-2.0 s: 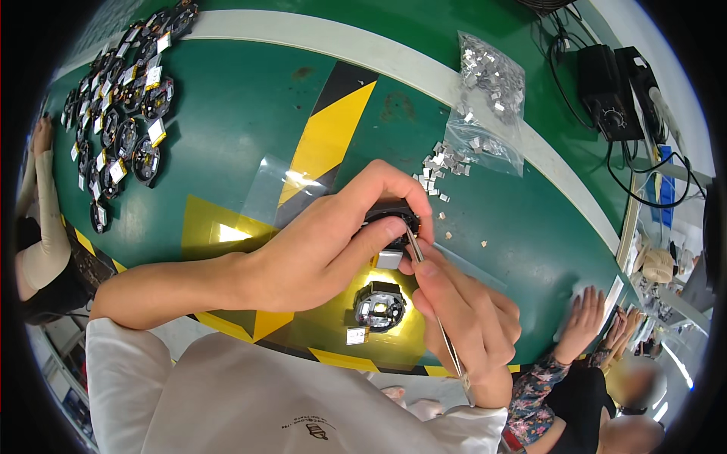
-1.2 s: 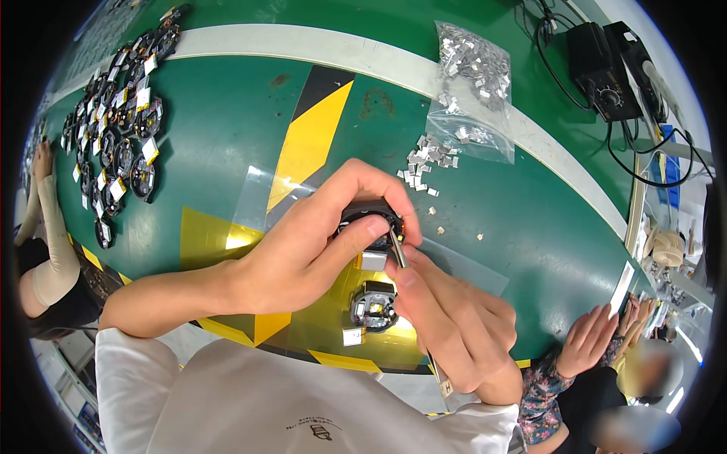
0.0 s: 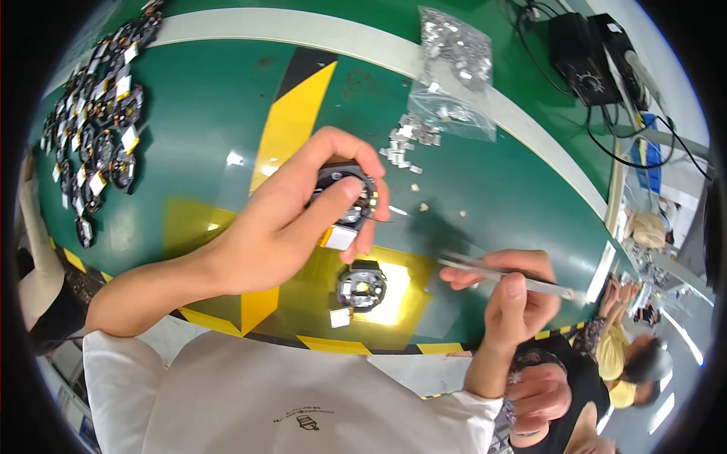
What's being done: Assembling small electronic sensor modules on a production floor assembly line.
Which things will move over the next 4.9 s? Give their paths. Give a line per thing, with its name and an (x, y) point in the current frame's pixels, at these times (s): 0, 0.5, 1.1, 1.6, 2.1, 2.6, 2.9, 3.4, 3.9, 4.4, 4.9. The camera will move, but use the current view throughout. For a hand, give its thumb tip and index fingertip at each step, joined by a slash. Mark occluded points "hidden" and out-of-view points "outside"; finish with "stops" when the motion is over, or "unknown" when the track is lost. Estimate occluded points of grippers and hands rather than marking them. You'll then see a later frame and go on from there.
metal tweezers: (511, 278) (510, 298) (497, 293) (505, 276) (510, 245) (451, 295) (441, 294) (509, 285) (491, 275) (506, 285) (494, 225)
black round sensor module with battery: (344, 199) (350, 200) (351, 205) (357, 211) (355, 216) (366, 210) (364, 210) (354, 224) (350, 225) (378, 234) (371, 214)
left hand: (357, 184)/(374, 173) (370, 194)/(383, 183) (376, 201)/(386, 189) (372, 212)/(397, 191) (367, 224)/(387, 209) (374, 226)/(397, 197) (372, 227)/(397, 200) (366, 226)/(387, 213) (387, 240)/(404, 233) (371, 237)/(394, 229) (375, 237)/(402, 201)
right hand: (510, 281)/(493, 256) (431, 311)/(393, 306) (422, 295)/(399, 295) (483, 270)/(486, 233) (497, 250)/(485, 223) (457, 175)/(450, 164) (474, 176)/(472, 156) (480, 165)/(468, 143) (539, 167)/(537, 152) (481, 295)/(470, 288) (488, 222)/(469, 215)

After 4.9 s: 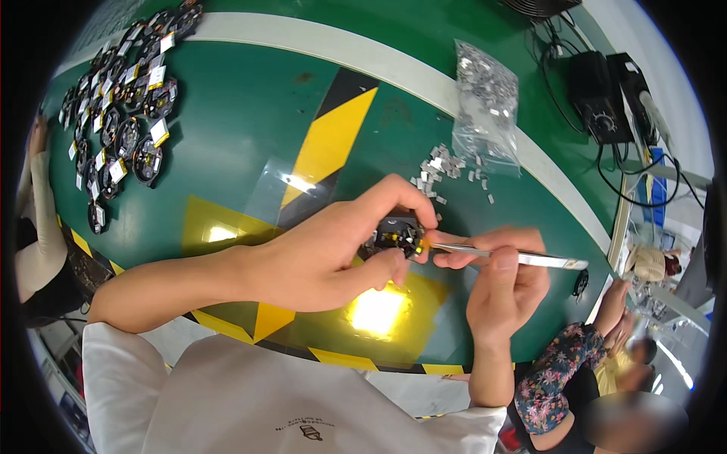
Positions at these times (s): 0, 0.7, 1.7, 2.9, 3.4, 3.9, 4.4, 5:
metal tweezers: (508, 255) (492, 261) (515, 266) (434, 291) (460, 275) (481, 277) (560, 280) (514, 304)
black round sensor module with battery: (394, 237) (393, 240) (391, 250) (392, 267) (415, 260) (444, 272) (547, 288) (555, 287)
yellow transparent film sheet: (316, 295) (316, 295) (316, 295) (316, 295) (316, 295) (316, 295) (187, 156) (299, 245)
left hand: (397, 260)/(425, 227) (397, 255)/(421, 230) (399, 259)/(417, 244) (379, 271)/(406, 251) (391, 274)/(417, 246) (415, 287)/(452, 229) (109, 97)/(116, 82) (347, 278)/(370, 235)
right hand: (503, 252)/(485, 244) (476, 254)/(462, 239) (481, 248)/(466, 240) (421, 272)/(418, 257) (427, 272)/(435, 264) (452, 269)/(466, 265) (553, 281)/(555, 276) (495, 290)/(496, 278)

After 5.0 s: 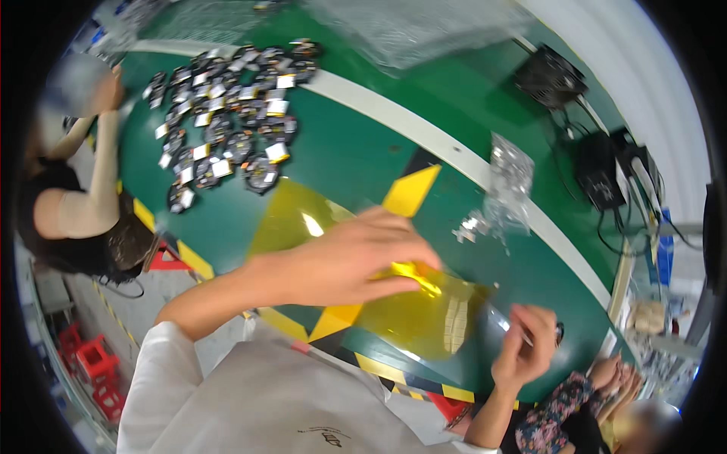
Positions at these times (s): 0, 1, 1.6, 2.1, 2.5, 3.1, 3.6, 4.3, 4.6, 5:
metal tweezers: (523, 331) hidden (540, 286) (560, 296) (516, 326) (516, 320) (511, 325) (523, 322) (548, 327) (556, 278)
black round sensor module with battery: (279, 129) (305, 140) (311, 159) (476, 274) (463, 290) (451, 306) (451, 307) (455, 306) (465, 304) (449, 309)
yellow transparent film sheet: (366, 272) (389, 318) stops
left hand: (409, 295)/(432, 265) (301, 128)/(298, 116) (334, 172)/(336, 139) (477, 295)/(495, 261) (456, 314)/(482, 276) (450, 302)/(476, 297) (447, 304)/(480, 299) (464, 298)/(467, 297) (473, 298)/(477, 297) (455, 306)/(466, 307)
right hand: (509, 322)/(510, 311) outside (562, 263)/(524, 287) (575, 299)/(548, 283) (473, 324)/(500, 298) (477, 321)/(494, 301) (472, 330)/(486, 308) (499, 330)/(507, 314) (529, 327)/(534, 316) (553, 265)/(549, 263)

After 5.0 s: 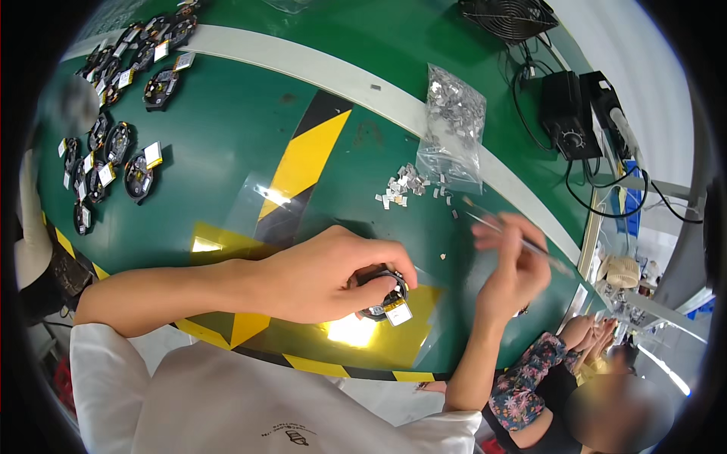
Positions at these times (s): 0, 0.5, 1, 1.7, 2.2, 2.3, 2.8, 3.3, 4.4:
metal tweezers: (519, 241) (504, 238) (508, 220) (501, 224) (506, 224) (502, 221) (511, 288) (482, 296) (462, 317)
black round sensor module with battery: (382, 293) (379, 290) (372, 294) (387, 289) (408, 284) (413, 282) (402, 267) (414, 262) (402, 258)
left hand: (388, 289)/(403, 287) (384, 285)/(401, 290) (384, 287)/(402, 293) (396, 293)/(415, 282) (386, 300)/(434, 264) (383, 302)/(434, 261) (383, 301)/(423, 239) (390, 298)/(427, 228) (398, 294)/(394, 229)
right hand: (515, 226)/(508, 221) (490, 223)/(479, 222) (493, 203)/(489, 200) (475, 204)/(478, 198) (485, 201)/(485, 200) (484, 200)/(483, 199) (501, 275)/(496, 269) (467, 280)/(458, 271) (418, 291)/(434, 286)

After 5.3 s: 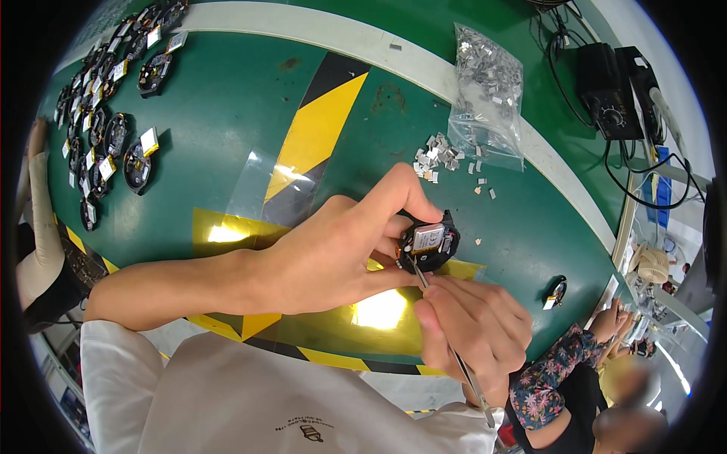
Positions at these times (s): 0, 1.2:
metal tweezers: (452, 346) (523, 299)
left hand: (405, 280)/(425, 218) (412, 237)/(452, 207)
right hand: (412, 296)/(434, 287) (500, 295)/(495, 293)

